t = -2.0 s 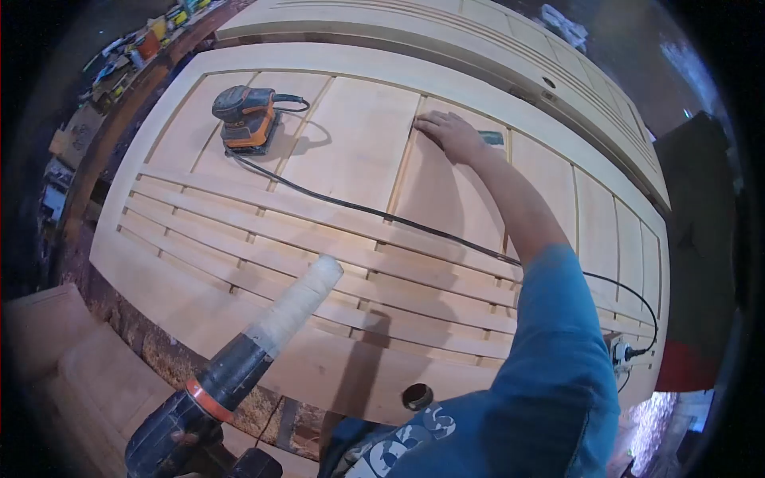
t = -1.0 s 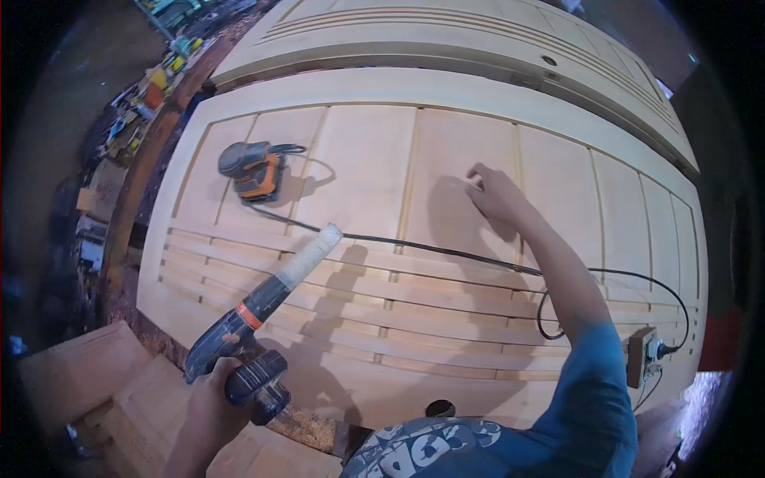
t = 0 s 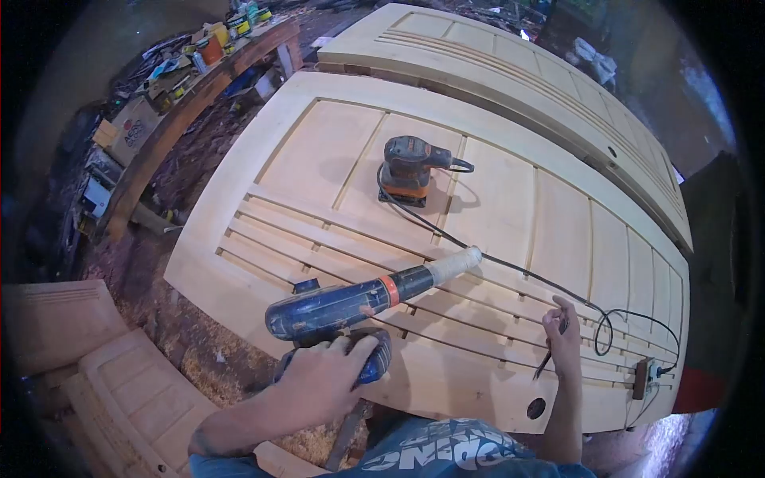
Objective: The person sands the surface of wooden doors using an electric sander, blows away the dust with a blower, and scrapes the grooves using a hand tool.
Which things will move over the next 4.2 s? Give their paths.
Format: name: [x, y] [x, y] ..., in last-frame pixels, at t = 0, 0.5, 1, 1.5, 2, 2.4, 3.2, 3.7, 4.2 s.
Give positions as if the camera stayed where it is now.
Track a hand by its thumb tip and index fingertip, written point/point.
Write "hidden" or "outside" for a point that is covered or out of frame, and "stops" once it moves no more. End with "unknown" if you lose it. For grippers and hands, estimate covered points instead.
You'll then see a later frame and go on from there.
blue electric blower: [335, 315] [450, 330] [541, 352] [545, 362] stops
folded gray sandpaper strip: [550, 353] [569, 404] [577, 443] [393, 453] [245, 161] [280, 145] [288, 138] [313, 108] [319, 99]
left hand: [355, 389]/[363, 343] [494, 413]/[492, 374] [586, 436]/[592, 415] [395, 454]/[396, 447] [248, 169]/[248, 171] [275, 155]/[275, 152] [284, 145]/[282, 145] [307, 119]/[307, 116] [314, 110]/[313, 108]
right hand: [544, 319]/[554, 300] [597, 371]/[602, 354] [621, 419]/[614, 422] [464, 448]/[465, 417] [360, 285]/[371, 272] [370, 268]/[375, 263] [372, 277]/[382, 280] [370, 272]/[380, 272] [373, 266]/[378, 264]

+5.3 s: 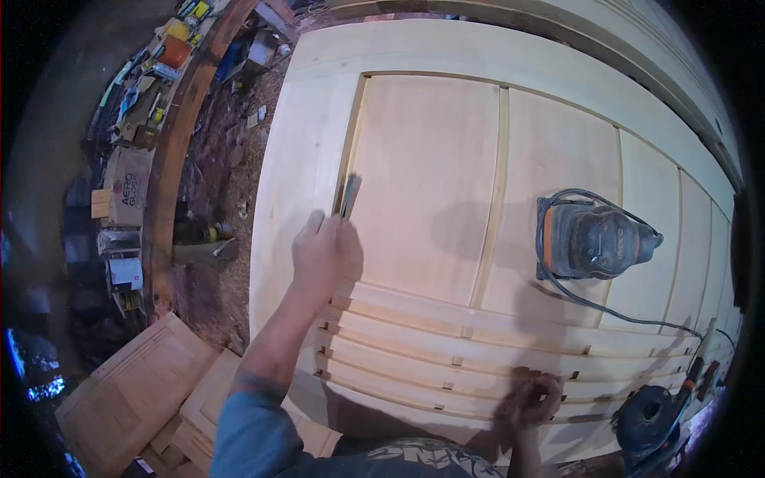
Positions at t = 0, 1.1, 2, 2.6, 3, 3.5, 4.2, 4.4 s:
folded gray sandpaper strip: [349, 198] [353, 183] [359, 143] [409, 191] [450, 234] [479, 290] [488, 188] [484, 211]
left hand: [343, 214]/[342, 216] [338, 206]/[335, 210] [351, 155]/[344, 158] [378, 81]/[365, 86] [462, 181]/[450, 185] [499, 231]/[492, 225] [503, 125]/[496, 125] [502, 138]/[494, 137]
right hand: [531, 383]/[540, 378] [533, 385]/[541, 378] [532, 386]/[540, 379] [530, 387]/[539, 379] [535, 387]/[543, 381] [577, 376]/[591, 368] [591, 360]/[609, 343] [588, 361]/[604, 348]

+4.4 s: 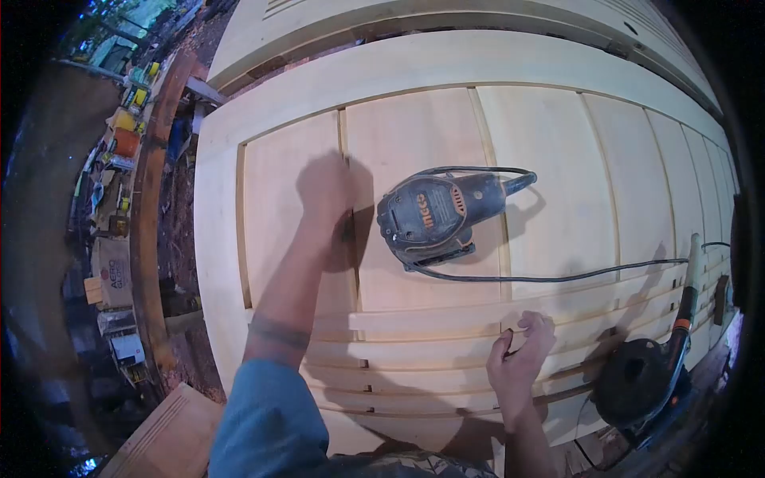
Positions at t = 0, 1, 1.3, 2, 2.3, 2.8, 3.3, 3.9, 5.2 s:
folded gray sandpaper strip: [347, 225] [343, 180] [355, 288] [356, 243] [349, 193] [353, 260] [352, 246] [346, 160] [351, 198]
left hand: [340, 157]/[336, 158] [345, 137]/[338, 141] [352, 233]/[342, 231] [355, 256]/[345, 253] [349, 219]/[343, 221] [352, 274]/[344, 283] [351, 261]/[343, 264] [352, 187]/[341, 188] [358, 232]/[350, 234]
right hand: [510, 338]/[524, 320] [511, 338]/[524, 321] [510, 337]/[525, 317] [510, 337]/[524, 316] [510, 337]/[525, 316] [510, 335]/[523, 316] [510, 334]/[522, 316] [510, 337]/[522, 317] [467, 253]/[436, 192]

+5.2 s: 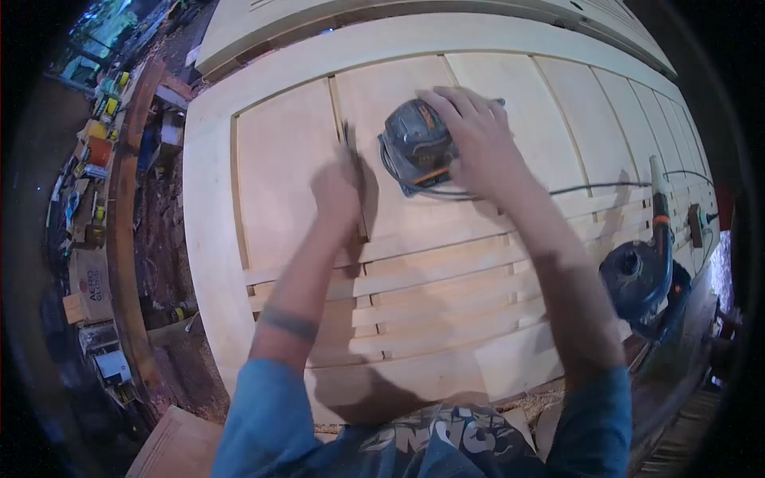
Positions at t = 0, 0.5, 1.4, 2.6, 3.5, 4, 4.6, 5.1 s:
orange and black electric sander: [421, 143] [549, 121] [598, 137] stops
folded gray sandpaper strip: [348, 141] [332, 136] [476, 150] [483, 152] [463, 87] [456, 102] [457, 82] [469, 94]
left hand: [356, 169]/[347, 177] [353, 166]/[342, 160] [489, 204]/[507, 207] [482, 196]/[496, 198] [443, 79]/[458, 78] [443, 83]/[461, 80] [465, 108]/[459, 105] [474, 110]/[457, 110]
right hand: [462, 152]/[434, 96] [569, 139]/[581, 108] [562, 241]/[583, 219] [561, 246]/[578, 223] [561, 241]/[578, 221] [563, 245]/[581, 220] [566, 243]/[587, 224] [569, 243]/[586, 224]

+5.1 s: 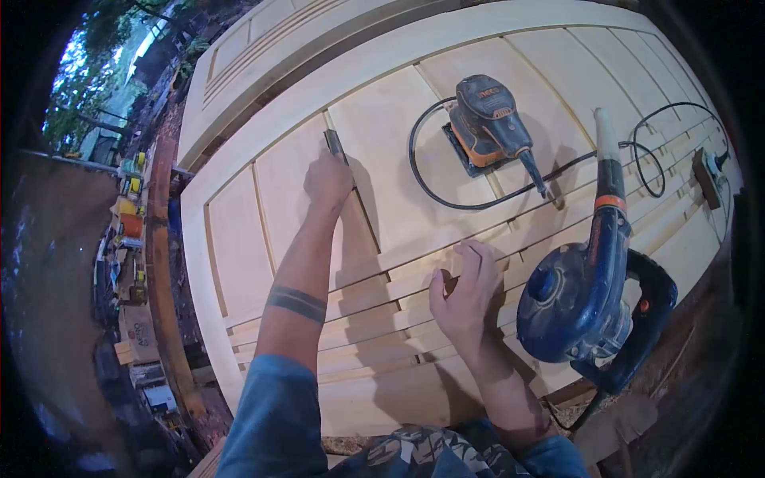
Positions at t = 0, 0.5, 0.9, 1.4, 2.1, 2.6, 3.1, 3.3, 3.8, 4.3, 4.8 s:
blue electric blower: [582, 301] [582, 301] [582, 301] [582, 301] [582, 301] [582, 301] [582, 301] [582, 302] [307, 390] [241, 376] [255, 369]
orange and black electric sander: [485, 123] [485, 123] [485, 123] [485, 123] [485, 123] [485, 123] [485, 123] [485, 123] [485, 123] [485, 123] [511, 115]
folded gray sandpaper strip: [335, 146] [326, 119] [324, 117] [348, 187] [342, 158] [359, 200] [328, 132] [325, 202] [255, 443] [235, 438] [340, 362]
left hand: [340, 159]/[331, 164] [335, 139]/[332, 142] [332, 124]/[325, 132] [332, 136]/[326, 142] [349, 175]/[342, 180] [363, 213]/[357, 215] [335, 151]/[330, 156] [324, 215]/[320, 220] [255, 444]/[261, 442] [234, 441]/[240, 440] [363, 374]/[356, 366]
right hand: [446, 272]/[463, 245] [441, 270]/[458, 244] [444, 272]/[459, 244] [445, 272]/[459, 244] [445, 274]/[461, 246] [449, 273]/[465, 245] [560, 421]/[596, 399] [627, 347]/[631, 322] [323, 458]/[334, 424] [251, 416]/[269, 387] [526, 110]/[510, 57]

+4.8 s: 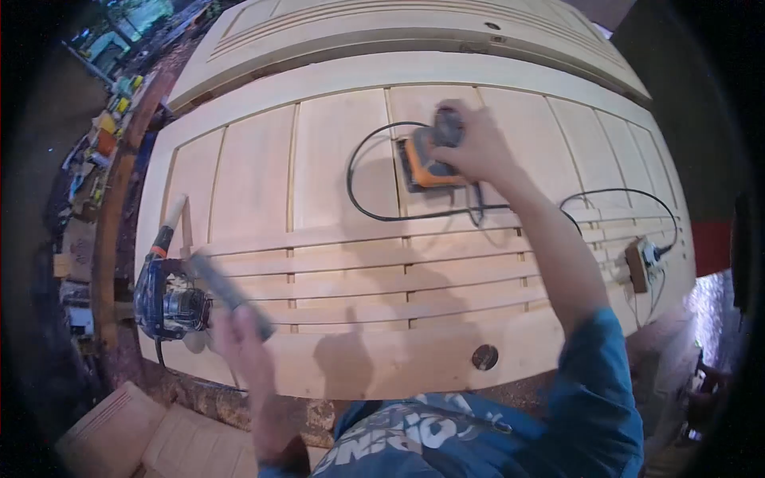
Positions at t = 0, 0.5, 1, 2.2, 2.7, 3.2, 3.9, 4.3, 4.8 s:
orange and black electric sander: [435, 153] [569, 152] stops
folded gray sandpaper strip: [229, 294] [399, 166] [394, 130] [392, 151] [395, 107] [395, 145] [396, 122] [394, 139] [393, 137]
left hand: [242, 308]/[240, 303] [402, 186]/[391, 192] [395, 149]/[386, 155] [394, 152]/[385, 159] [398, 115]/[385, 118] [401, 151]/[391, 156] [398, 137]/[390, 141] [395, 147]/[387, 152] [393, 137]/[385, 146]
right hand: [438, 151]/[445, 106] [578, 142]/[583, 113] [532, 262]/[541, 235] [536, 262]/[537, 248] stops

